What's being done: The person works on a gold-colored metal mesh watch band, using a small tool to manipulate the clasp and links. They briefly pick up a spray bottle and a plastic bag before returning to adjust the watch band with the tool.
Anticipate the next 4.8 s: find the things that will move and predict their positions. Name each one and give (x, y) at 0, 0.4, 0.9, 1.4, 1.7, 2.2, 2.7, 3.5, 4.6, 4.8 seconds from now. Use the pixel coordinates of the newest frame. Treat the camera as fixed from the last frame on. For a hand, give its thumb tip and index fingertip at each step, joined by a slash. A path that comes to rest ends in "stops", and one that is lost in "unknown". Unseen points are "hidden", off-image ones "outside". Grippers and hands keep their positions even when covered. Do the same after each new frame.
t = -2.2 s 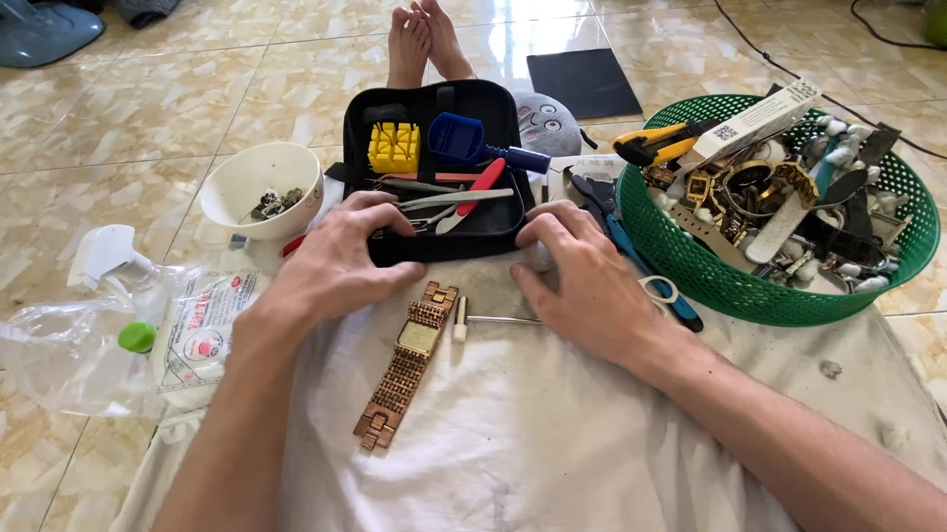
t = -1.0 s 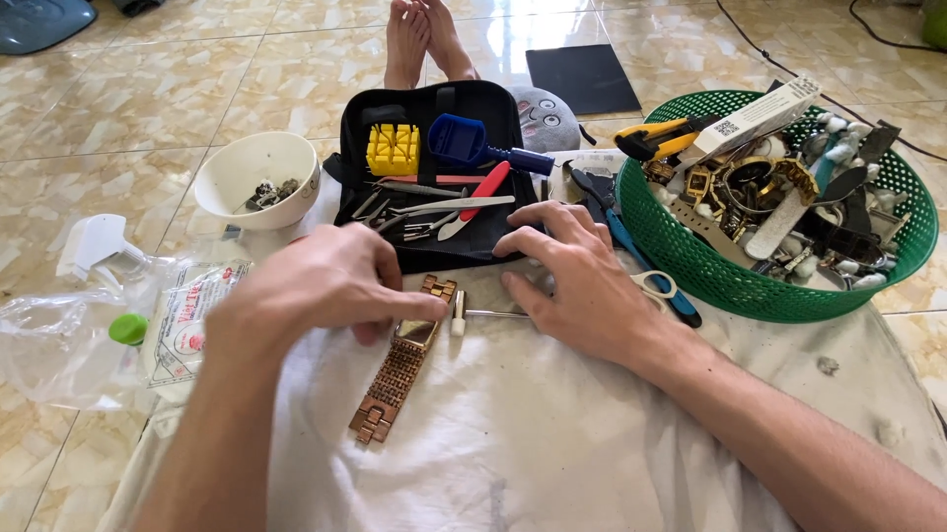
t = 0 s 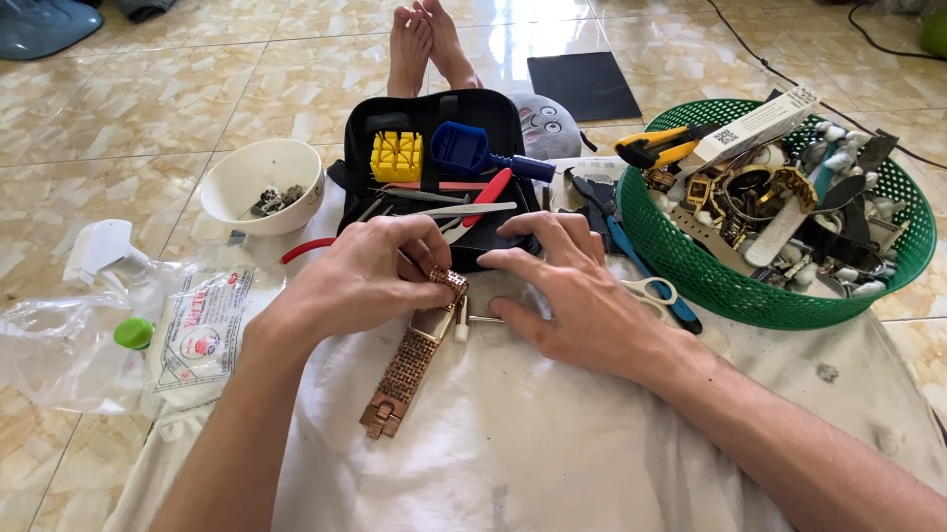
gold metal-band watch: (423, 334) (451, 342) (449, 341) (450, 341) (450, 341) (451, 337) (453, 311) (478, 305) stops
red-handled pliers: (314, 245) (314, 245) (369, 240) (373, 223) (377, 192) (414, 204) stops
left hand: (449, 303)/(447, 278) (488, 323)/(494, 294) (390, 262)/(373, 221) (399, 243)/(391, 211) (391, 216)/(399, 182) (480, 216)/(482, 206) (511, 282)/(506, 237) (475, 327)/(500, 287) (480, 312)/(496, 281) (478, 318)/(500, 282)
right hand: (497, 310)/(481, 268) (503, 318)/(500, 276) (511, 312)/(514, 287) (511, 312)/(513, 288) (507, 313)/(516, 285) (512, 290)/(494, 263) (535, 259)/(504, 237) (565, 239)/(533, 222) (560, 257)/(524, 230) (554, 241)/(538, 200)

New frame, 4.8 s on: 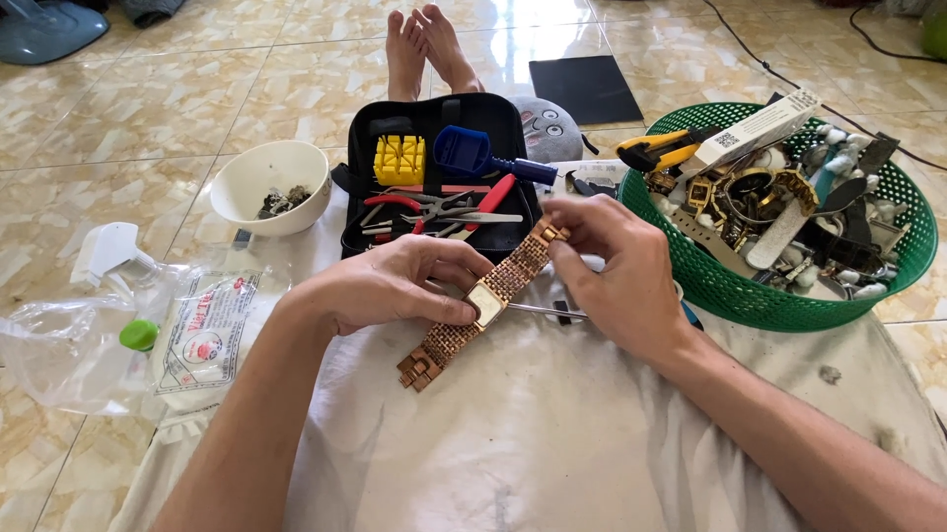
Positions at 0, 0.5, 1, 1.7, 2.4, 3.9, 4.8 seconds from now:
gold metal-band watch: (482, 306) (452, 300) (433, 306) (451, 272) (451, 270) (452, 279) (470, 261)
left hand: (482, 321)/(504, 285) (499, 280)/(490, 277) (486, 254)/(505, 250) (475, 232)/(494, 263) (471, 232)/(489, 262) (487, 248)/(489, 286) (472, 224)/(511, 216)
right hand: (558, 244)/(542, 204) (539, 262)/(541, 214) (531, 263)/(519, 248) (529, 263)/(524, 250) (538, 257)/(525, 245) (539, 250)/(525, 237) (491, 299)/(491, 265)

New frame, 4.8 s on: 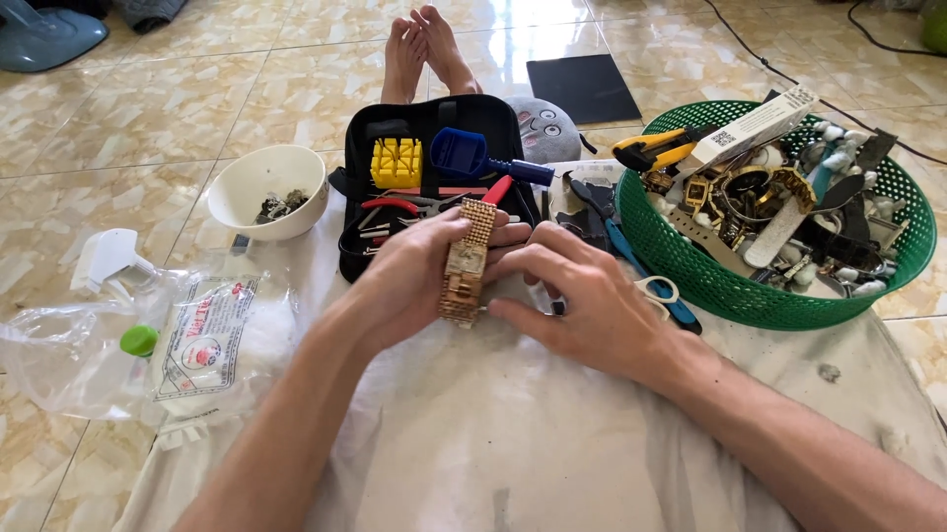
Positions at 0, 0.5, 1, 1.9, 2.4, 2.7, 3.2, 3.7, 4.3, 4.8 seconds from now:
gold metal-band watch: (466, 263) (478, 263) (476, 260) (491, 267) (507, 271) (506, 269) (502, 274) (502, 273) (503, 277) (519, 272)
left hand: (467, 226)/(507, 217) (470, 216)/(498, 207) (475, 235)/(487, 184) (465, 210)/(487, 182) (504, 270)/(523, 224) (499, 271)/(519, 229) (499, 284)/(519, 241) (499, 291)/(519, 247) (502, 294)/(523, 251) (556, 315)/(535, 226)
right hand: (487, 301)/(486, 267) (494, 320)/(493, 279) (493, 314)/(482, 284) (534, 256)/(519, 246) (529, 252)/(530, 236) (528, 256)/(527, 242) (522, 265)/(520, 249) (522, 266)/(521, 247) (518, 273)/(521, 251) (536, 250)/(541, 230)

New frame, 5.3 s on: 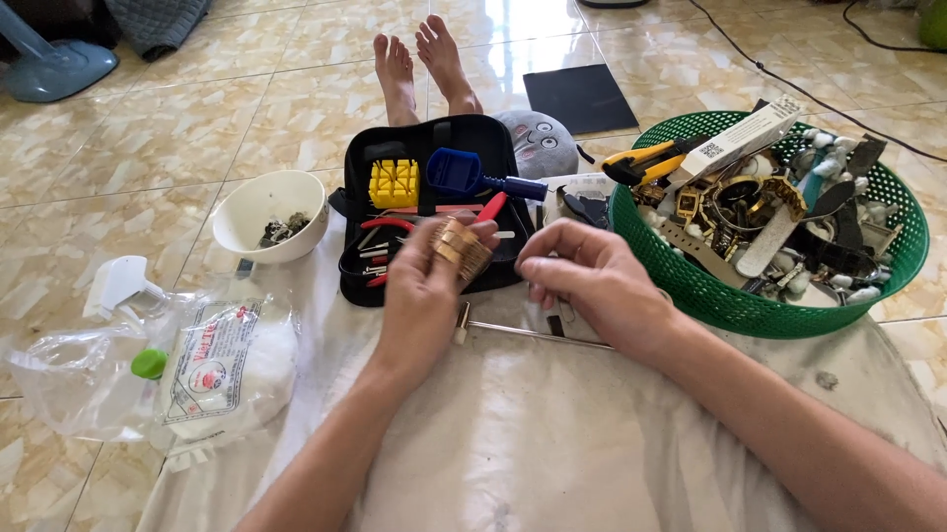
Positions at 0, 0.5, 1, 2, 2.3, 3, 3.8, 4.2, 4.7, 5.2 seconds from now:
gold metal-band watch: (462, 250) (446, 241) (443, 240) (464, 262) (485, 275) (463, 331) (463, 328) (468, 334) (462, 344) (462, 344)
small watchmaker's hammer: (530, 334) (530, 334) (530, 334) (514, 246) stops
small white cotton wad: hidden hidden hidden hidden hidden hidden hidden (533, 287) (530, 281) (503, 288)
left hand: (455, 240)/(473, 214) (418, 223)/(453, 210) (396, 205)/(451, 189) (431, 213)/(485, 202) (443, 254)/(459, 238) (431, 315)/(431, 330) (470, 344)/(468, 309) (476, 358)/(468, 312) (479, 343)/(474, 305) (503, 290)/(509, 275)
right hand: (524, 270)/(520, 254) (522, 278)/(512, 257) (492, 354)/(506, 314) (500, 311)/(509, 259) (516, 297)/(517, 254) (520, 343)/(529, 305) (527, 327)/(520, 297) (559, 262)/(554, 257) (541, 281)/(541, 277) (515, 300)/(498, 291)

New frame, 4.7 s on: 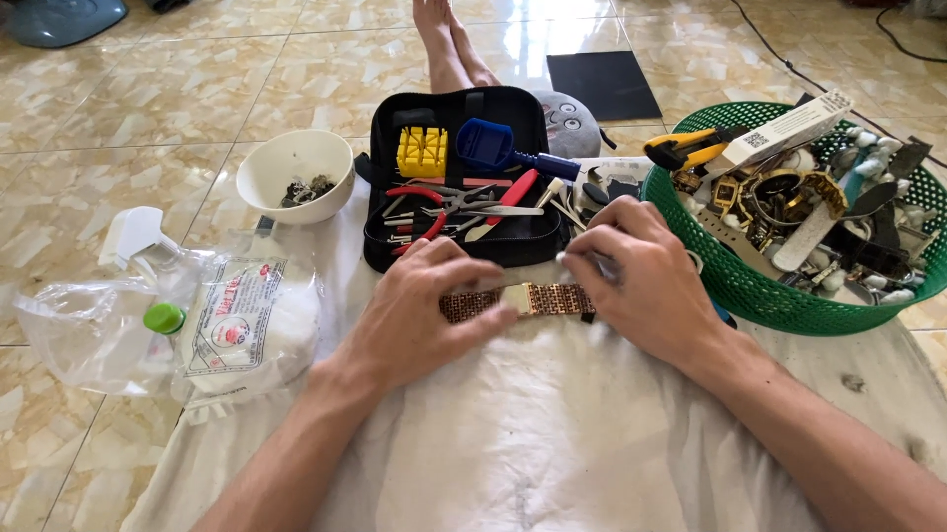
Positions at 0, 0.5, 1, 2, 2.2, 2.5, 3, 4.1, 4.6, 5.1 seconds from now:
small white cotton wad: (562, 259) (538, 263) (531, 277) (503, 258) (501, 258) (493, 250) (490, 244) stops
metal tweezers: (615, 262) (615, 262) (615, 262) (604, 260) (602, 259) (599, 258) (567, 249) (522, 254) (534, 252) (545, 246)
left hand: (508, 317)/(503, 280) (537, 265)/(545, 250) (523, 275)/(535, 267) (494, 261)/(500, 253) (491, 256)/(509, 249) (484, 256)/(501, 243) (488, 249)/(501, 238) (483, 237)/(495, 227) (500, 254)/(492, 233) (498, 252)/(490, 228)
right hand: (573, 260)/(573, 256) (549, 276)/(532, 266) (575, 260)/(581, 246) (597, 262)/(577, 243) (596, 261)/(578, 243) (588, 254)/(582, 239) (551, 283)/(567, 247) (528, 261)/(518, 242) (532, 249)/(522, 247) (537, 249)/(526, 240)

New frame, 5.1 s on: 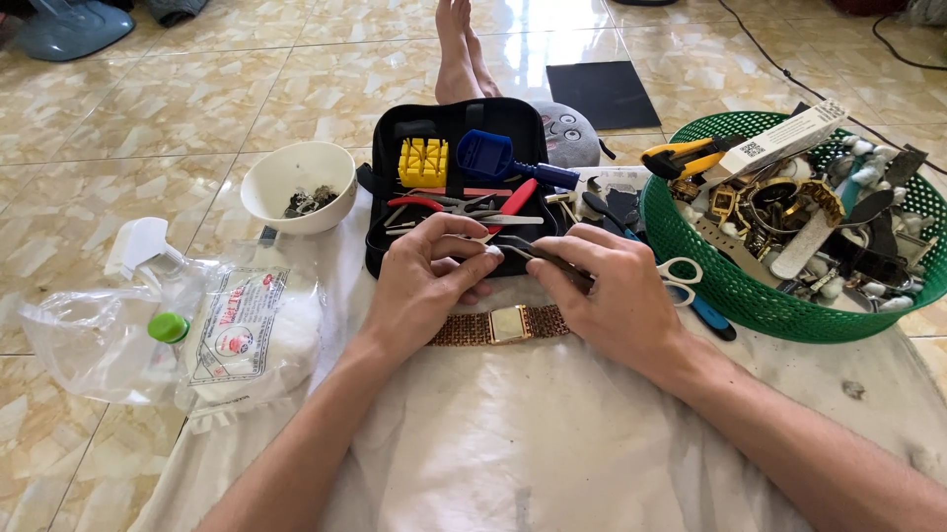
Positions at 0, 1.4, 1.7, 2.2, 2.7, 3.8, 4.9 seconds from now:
left hand: (500, 261)/(492, 238) (495, 258)/(486, 234) (491, 253)/(485, 233) (491, 254)/(485, 232) (489, 253)/(484, 236) (492, 253)/(487, 236) (481, 250)/(481, 230)

